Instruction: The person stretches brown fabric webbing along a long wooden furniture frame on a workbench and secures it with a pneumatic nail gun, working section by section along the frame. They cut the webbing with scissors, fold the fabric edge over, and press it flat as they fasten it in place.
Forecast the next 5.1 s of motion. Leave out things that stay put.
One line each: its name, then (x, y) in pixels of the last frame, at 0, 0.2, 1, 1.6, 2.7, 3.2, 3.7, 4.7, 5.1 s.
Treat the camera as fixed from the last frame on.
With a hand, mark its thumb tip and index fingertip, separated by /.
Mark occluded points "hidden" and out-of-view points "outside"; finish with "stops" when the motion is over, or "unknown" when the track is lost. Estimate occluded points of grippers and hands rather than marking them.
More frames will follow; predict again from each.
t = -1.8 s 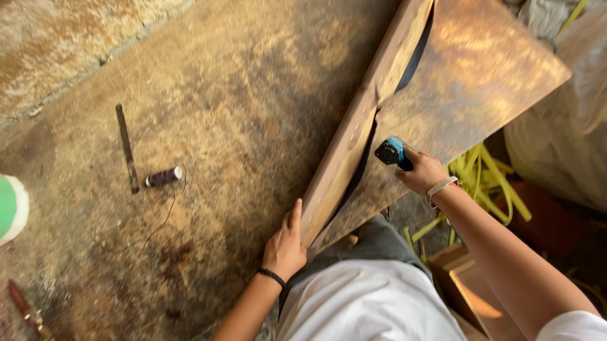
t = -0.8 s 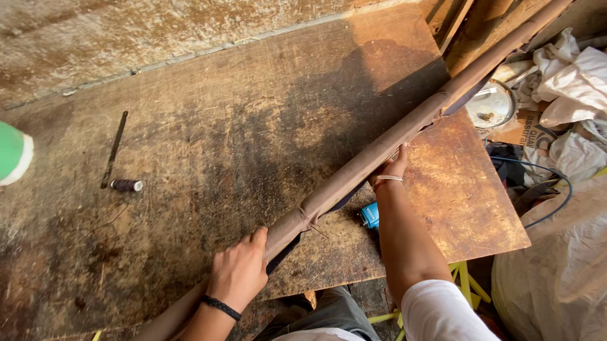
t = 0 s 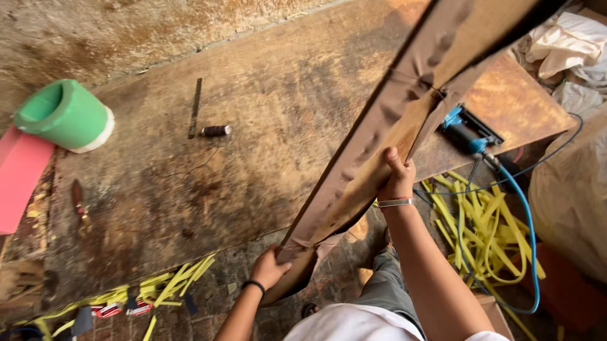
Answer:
long wooden frame covered in brown fabric: (370, 161) (345, 167) (281, 249) (299, 187) (320, 144) (321, 144) (320, 145) (350, 120) (345, 136)
left hand: (291, 264)/(283, 249) (302, 239)/(298, 213) (234, 255)/(207, 234) (279, 218)/(286, 215) (305, 166)/(305, 147) (310, 163)/(307, 145) (308, 163)/(307, 144) (339, 139)/(342, 114) (332, 160)/(333, 130)
right hand: (393, 152)/(391, 147) (354, 171)/(366, 157) (260, 265)/(294, 246) (299, 191)/(313, 169) (371, 56)/(369, 42) unknown

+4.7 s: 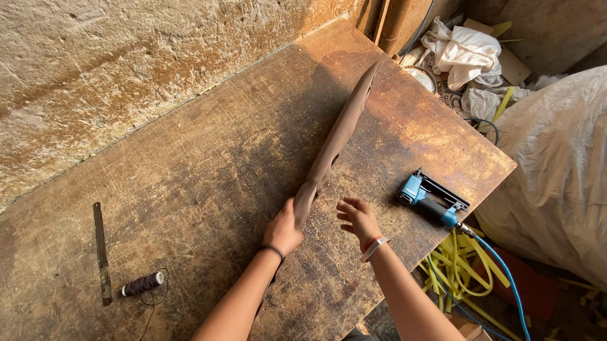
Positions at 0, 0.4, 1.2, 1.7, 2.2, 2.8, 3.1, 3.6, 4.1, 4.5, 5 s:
long wooden frame covered in brown fabric: (302, 207) (300, 225) (324, 212) (319, 210) (319, 213) (316, 209) (314, 207) (311, 212) (314, 228) (315, 228) (310, 236)
blue pneumatic nail gun: (432, 199) (432, 199) (432, 199) (432, 199) (432, 199) (405, 187) (384, 149) (371, 172) (395, 185) stops
left hand: (296, 234)/(290, 200) (295, 260)/(285, 220) (354, 156)/(346, 142) (339, 161)/(337, 149) (344, 166)/(344, 136) (335, 164)/(336, 132) (332, 166)/(333, 133) (330, 170)/(331, 134) (359, 164)/(349, 133) (315, 210)/(314, 200) (344, 182)/(340, 159)
right hand: (341, 202)/(342, 199) (332, 169)/(328, 172) (371, 144)/(362, 145) (363, 143)/(353, 147) (359, 154)/(356, 159) (386, 195)/(393, 192) (369, 153)/(370, 158) (358, 177)/(359, 181) (345, 188)/(340, 190) (350, 180)/(338, 182) (344, 173)/(335, 178)

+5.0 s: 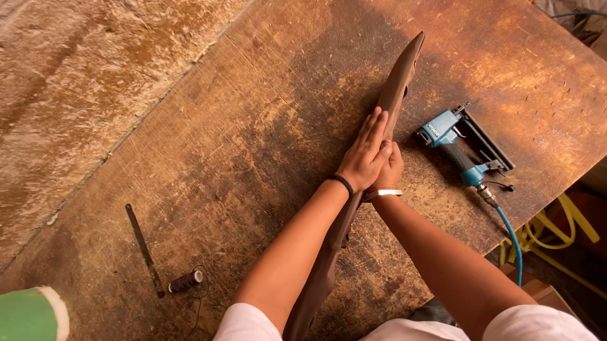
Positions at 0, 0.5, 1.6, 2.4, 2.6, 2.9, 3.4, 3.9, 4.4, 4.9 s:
long wooden frame covered in brown fabric: (346, 218) (341, 210) (333, 217) (316, 246) (318, 242) (322, 237) (325, 230) (349, 215) (330, 222) (366, 181)
blue pneumatic nail gun: (463, 145) (462, 136) (397, 187) (376, 232) (372, 237) (415, 208) (410, 196) (448, 196) stops
left hand: (387, 149)/(380, 116) (354, 169)/(349, 130) (341, 181)/(341, 130) (345, 178)/(334, 141) (344, 177)/(335, 141) (352, 161)/(335, 141) (349, 160)/(333, 142) (367, 181)/(345, 149) (301, 313)/(287, 273) (366, 236)/(352, 187)
right hand: (386, 133)/(375, 140) (422, 152)/(448, 128) (379, 191)/(384, 189) (360, 238)/(370, 235) (361, 243)/(377, 242) (391, 210)/(400, 211) (387, 203)/(398, 196) (376, 190)/(357, 162) (368, 145)/(369, 111) (405, 107)/(393, 116)

